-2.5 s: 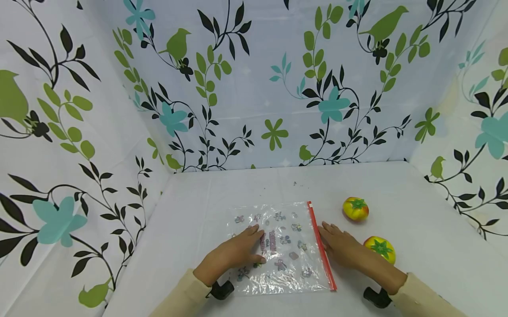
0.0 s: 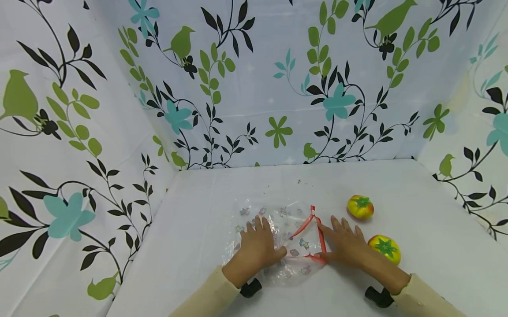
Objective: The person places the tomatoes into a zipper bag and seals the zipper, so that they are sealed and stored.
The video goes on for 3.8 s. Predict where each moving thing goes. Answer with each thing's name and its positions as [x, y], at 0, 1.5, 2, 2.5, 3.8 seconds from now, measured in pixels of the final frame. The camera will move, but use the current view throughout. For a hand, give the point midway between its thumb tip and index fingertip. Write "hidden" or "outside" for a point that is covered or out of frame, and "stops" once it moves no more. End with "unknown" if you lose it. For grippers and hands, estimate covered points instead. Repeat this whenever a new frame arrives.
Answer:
yellow-red tomato with green stem: [384, 250] [384, 250] [384, 250] [384, 251] [373, 242]
right hand: [314, 242] [359, 221] [384, 241] [384, 249] [372, 242]

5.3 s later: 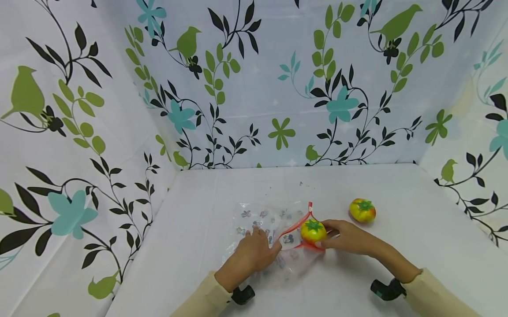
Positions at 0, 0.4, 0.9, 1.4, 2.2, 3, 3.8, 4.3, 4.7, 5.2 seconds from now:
yellow-red tomato with green stem: [314, 232] [309, 232] [303, 232] [298, 229] [289, 225] [281, 215] stops
right hand: [313, 236] [309, 235] [303, 233] [298, 230] [295, 235] [293, 228] [346, 194] [360, 203] [363, 209] [363, 210]

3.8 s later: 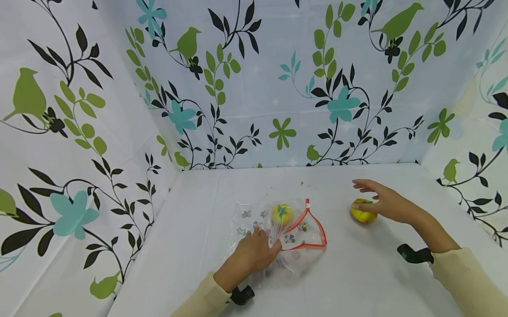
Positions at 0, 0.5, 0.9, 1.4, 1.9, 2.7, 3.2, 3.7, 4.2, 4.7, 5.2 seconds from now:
yellow-red tomato with green stem: [364, 210] [364, 210] [363, 210] [364, 210] [362, 209] [353, 210] [332, 217] [318, 229] [312, 232] [305, 233] [299, 235]
right hand: [347, 194] [362, 203] [365, 209] [365, 210] [363, 210] [353, 211] [334, 217] [320, 228] [314, 231] [308, 234] [307, 236]

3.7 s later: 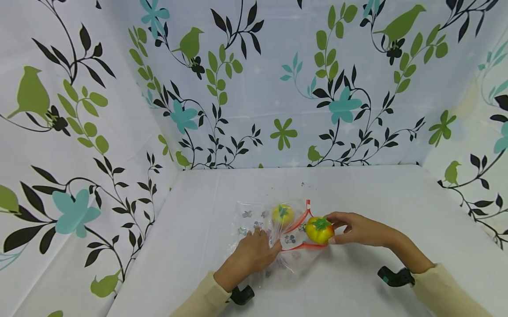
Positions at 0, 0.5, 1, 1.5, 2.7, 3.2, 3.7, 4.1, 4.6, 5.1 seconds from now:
clear zipper bag with red seal: [279, 240] [279, 240] [278, 241] [278, 241] [279, 241] [278, 241] [277, 244] [277, 244] [284, 257] [287, 261]
yellow-red tomato with green stem: [283, 216] [283, 216] [283, 216] [283, 216] [278, 213] [281, 214] [282, 216] [278, 217] [268, 230] [266, 240]
yellow-red tomato with green stem: [319, 230] [313, 232] [306, 233] [300, 236] [293, 235] [296, 236] [297, 235] [297, 236] [294, 234] [291, 233]
left hand: [267, 237] [267, 237] [267, 237] [267, 237] [270, 235] [265, 233] [286, 198] [297, 201] [274, 203] [257, 209]
right hand: [321, 229] [315, 231] [308, 234] [308, 236] [304, 233] [322, 238] [314, 275] [308, 276] [330, 253] [335, 239]

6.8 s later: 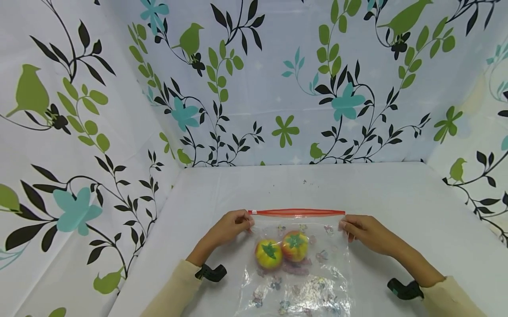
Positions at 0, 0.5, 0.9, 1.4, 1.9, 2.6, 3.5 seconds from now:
left hand: [249, 223] [249, 214] [250, 213] [250, 214] [250, 214] [251, 217] [241, 213]
right hand: [336, 228] [331, 222] [303, 205] [255, 215] [251, 215] [259, 217] [305, 209]

